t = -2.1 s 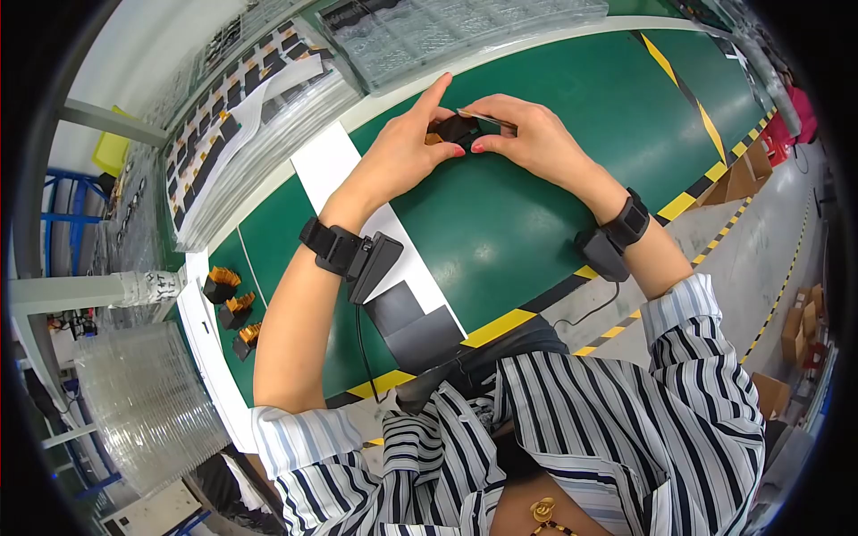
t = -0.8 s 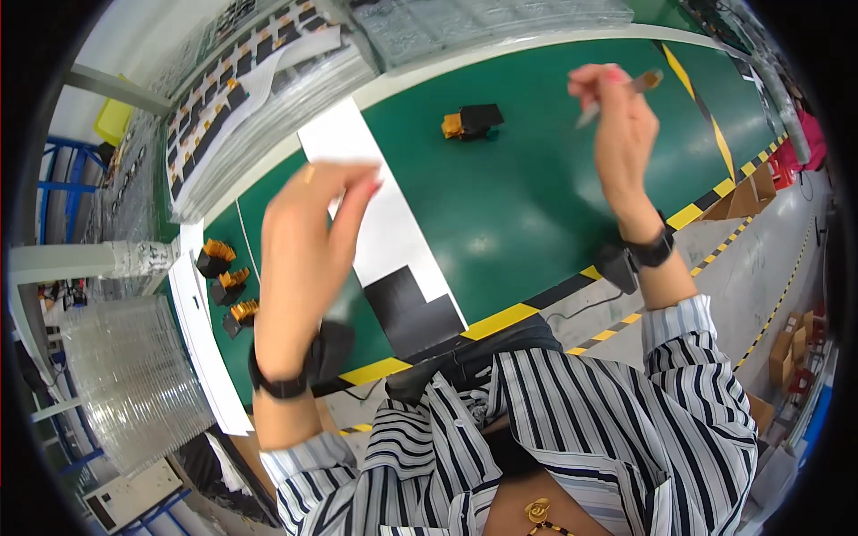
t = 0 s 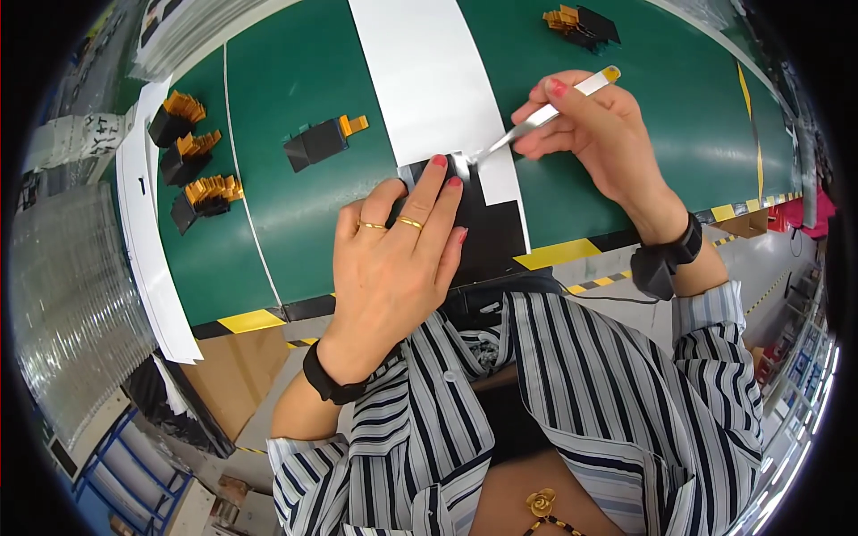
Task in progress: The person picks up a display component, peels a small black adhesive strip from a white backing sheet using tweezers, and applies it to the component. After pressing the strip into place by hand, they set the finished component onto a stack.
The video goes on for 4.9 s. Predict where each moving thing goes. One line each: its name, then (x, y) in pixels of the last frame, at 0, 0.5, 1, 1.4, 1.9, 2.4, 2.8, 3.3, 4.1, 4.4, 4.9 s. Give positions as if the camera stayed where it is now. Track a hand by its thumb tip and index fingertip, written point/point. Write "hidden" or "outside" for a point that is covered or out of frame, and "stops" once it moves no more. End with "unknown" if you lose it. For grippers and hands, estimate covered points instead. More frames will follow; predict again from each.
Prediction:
metal tweezers: (547, 114) (557, 116) (617, 57) (606, 51) (602, 39) (625, 29) (642, 23) (600, 100) (576, 103) (655, 26) (696, 54)
black display component with gold cable: (322, 141) (321, 144) (397, 9) (440, 55) (458, 75) (461, 78) (468, 82) (498, 67) (501, 95) (625, 23) (611, 25)
black adhesive strip: (459, 167) (479, 194) (482, 123) (480, 104) (483, 86) (491, 86) (496, 86) (498, 53) (503, 79) hidden hidden
left hand: (444, 229)/(450, 187) (305, 163)/(297, 127) (376, 8)/(384, 1) (424, 50)/(428, 34) (440, 71)/(447, 55) (444, 72)/(451, 58) (447, 75)/(449, 63) (485, 85)/(466, 77) (502, 101)/(494, 86) (466, 78)/(466, 45) (445, 111)/(445, 74)
right hand: (558, 81)/(534, 94) (592, 68)/(560, 76) (658, 47)/(641, 23) (644, 40)/(641, 22) (642, 28)/(637, 14) unknown

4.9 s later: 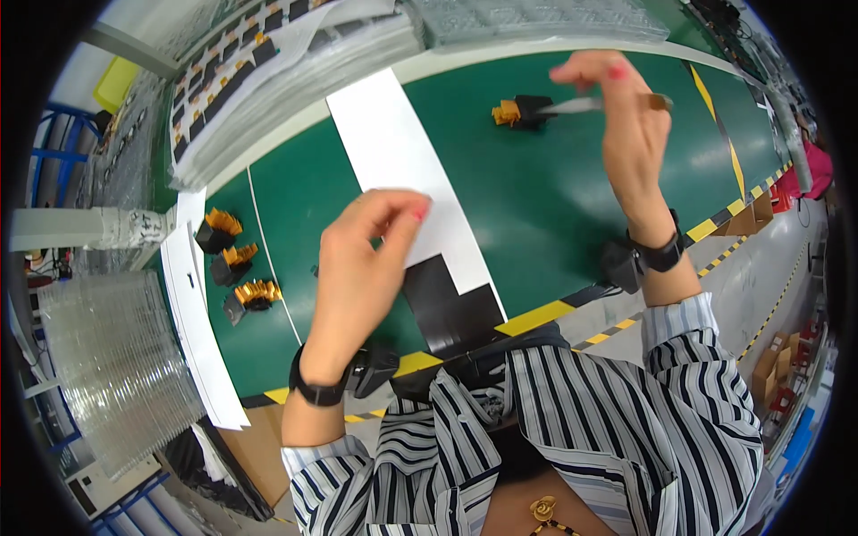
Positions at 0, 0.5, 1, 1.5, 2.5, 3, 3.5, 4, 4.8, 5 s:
metal tweezers: (601, 105) (500, 203) (504, 193) (520, 158) (575, 156) (604, 156) (511, 175) (509, 184) (495, 183) (524, 139)
black display component with gold cable: (324, 269) (324, 269) (326, 264) (387, 169) (413, 196) (413, 180) (433, 181) (445, 190) (453, 197) (529, 96)
black adhesive strip: hidden (437, 265) (448, 276) (429, 218) (425, 181) (423, 166) (431, 170) (445, 181) (453, 186) hidden
left hand: (412, 220)/(409, 189) (435, 320)/(426, 284) (330, 258)/(315, 231) (388, 172)/(385, 149) (413, 195)/(416, 174) (408, 190)/(402, 178) (430, 195)/(415, 194) (444, 201)/(429, 194) (442, 196)/(440, 184) (433, 193)/(429, 167)
right hand: (582, 81)/(563, 84) (499, 185)/(490, 196) (518, 156)/(501, 155) (547, 147)/(543, 125) unknown

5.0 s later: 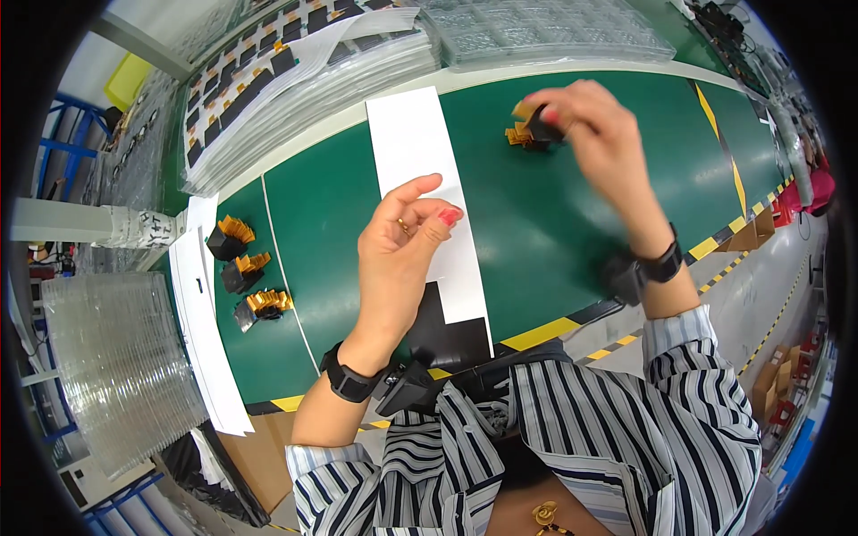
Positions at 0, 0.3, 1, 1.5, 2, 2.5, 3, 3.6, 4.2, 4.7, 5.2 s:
metal tweezers: (537, 162) (567, 117) (492, 232) (507, 223) (507, 224) (504, 226) (501, 226) (543, 177) (528, 158) (533, 152) (536, 170)
stack of display components with gold cables: (263, 307) (263, 307) (263, 307) (263, 307) (264, 302) (334, 267) (314, 277) stops
black display component with gold cable: hidden hidden hidden hidden hidden hidden (320, 268) (404, 183) (420, 202) stops
black adhesive strip: hidden hidden (440, 296) (461, 288) (463, 292) (458, 294) (456, 297) (443, 229) (435, 211) (438, 211) (453, 248)
left hand: (451, 211)/(447, 186) (440, 211)/(436, 182) (435, 331)/(421, 305) (346, 331)/(276, 295) (282, 324)/(214, 288) (341, 289)/(277, 238) (324, 276)/(302, 260) (393, 187)/(395, 168) (411, 201)/(413, 182) unknown
right hand: (551, 119)/(538, 111) (561, 112)/(543, 104) (492, 215)/(482, 231) (516, 186)/(500, 202) (516, 183)/(503, 205) (512, 184)/(498, 206) (510, 185)/(494, 205) (573, 153)/(573, 141) (562, 139)/(562, 126) (565, 132)/(564, 121) (578, 140)/(571, 131)

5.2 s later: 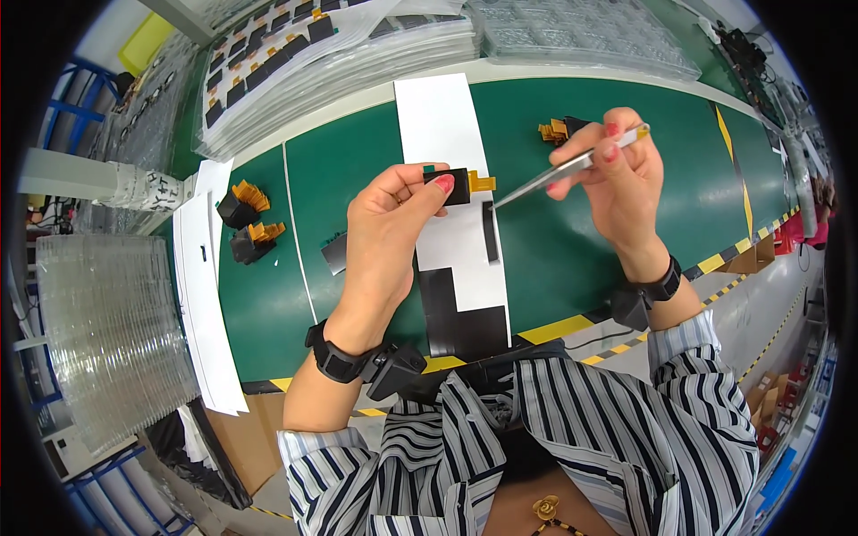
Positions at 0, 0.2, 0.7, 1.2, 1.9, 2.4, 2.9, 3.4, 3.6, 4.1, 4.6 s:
metal tweezers: (574, 165) (566, 153) hidden hidden (556, 203) (542, 210) (557, 220) (571, 229) (521, 218) (521, 231) (568, 178)
black display component with gold cable: (452, 186) (459, 193) (463, 196) (467, 174) (492, 199) (493, 205) (584, 131) (568, 122) stops
black display component with gold cable: hidden hidden hidden hidden hidden hidden hidden (343, 247) (343, 247) (343, 247) (406, 227)
black adhesive strip: (491, 232) (481, 202) (476, 181) (470, 160) (488, 189) (494, 198) hidden hidden hidden hidden hidden
black adhesive strip: hidden hidden hidden hidden hidden hidden hidden (454, 281) (454, 281) (465, 292) (493, 256)
left hand: (444, 182)/(445, 167) (452, 188)/(453, 173) (455, 189)/(459, 176) (462, 187)/(452, 180) (483, 207)/(470, 201) (478, 213)/(474, 192) (482, 202)/(475, 166) (448, 330)/(439, 295) (450, 329)/(439, 292) (398, 301)/(389, 266) (392, 245)/(378, 213)
right hand: (617, 142)/(609, 133) (602, 133)/(595, 126) unknown

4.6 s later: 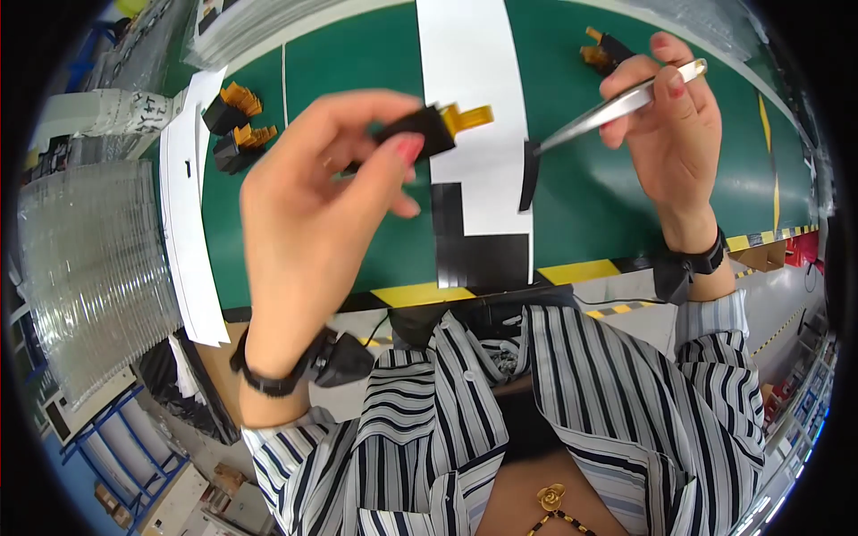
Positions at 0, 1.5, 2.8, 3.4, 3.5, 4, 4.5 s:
metal tweezers: (622, 106) (626, 81) (583, 131) (653, 41) (644, 48) (653, 72) (658, 76)
stack of taped display components: (606, 56) (606, 56) (606, 56) (606, 56) (606, 56) (613, 69) (614, 72)
black display component with gold cable: (421, 133) (499, 113) (523, 120) (628, 59) (622, 63) (628, 67) (631, 71)
black adhesive strip: (530, 176) (530, 111) (519, 116) hidden hidden hidden hidden
left hand: (402, 147)/(388, 110) (489, 118)/(495, 90) (498, 126)/(487, 108) (493, 122)/(494, 78) (494, 122)/(494, 80) (485, 123)/(486, 80) (486, 124)/(487, 85)
right hand: (667, 76)/(630, 54) (664, 70)/(659, 62) (551, 125)/(551, 116) (642, 44)/(641, 36) (630, 58)/(631, 46) (629, 86)/(634, 63) (633, 91)/(639, 76)

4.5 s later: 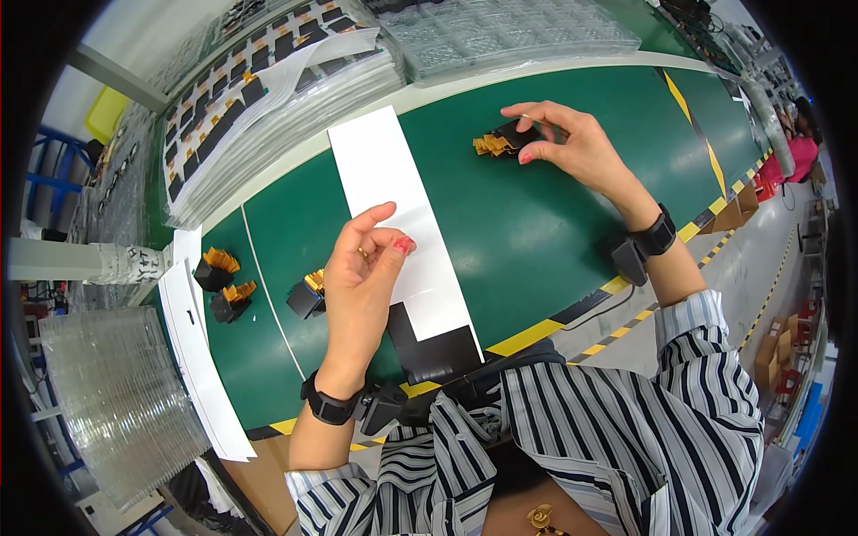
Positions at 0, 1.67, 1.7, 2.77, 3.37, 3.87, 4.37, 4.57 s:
metal tweezers: (544, 125) (500, 203) (498, 203) (491, 165) (497, 209) (497, 212) (478, 228) (471, 235)
black display component with gold cable: hidden (376, 227) (373, 218) (407, 235) (403, 224) (429, 222) (454, 213) (527, 123)
black adhesive strip: hidden (435, 268) (432, 270) (424, 234) (398, 214) (423, 216) hidden hidden
left hand: (402, 244)/(395, 210) (369, 248)/(368, 227) (368, 240)/(366, 219) (395, 242)/(397, 220) (398, 240)/(386, 237) (404, 245)/(391, 236) (425, 245)/(420, 223) (409, 243)/(401, 207)
right hand: (527, 150)/(528, 133) (550, 161)/(520, 129) (546, 167)/(518, 136) (522, 142)/(510, 134) (459, 210)/(445, 203) (452, 221)/(447, 209) (480, 176)/(461, 180) (534, 100)/(515, 101)

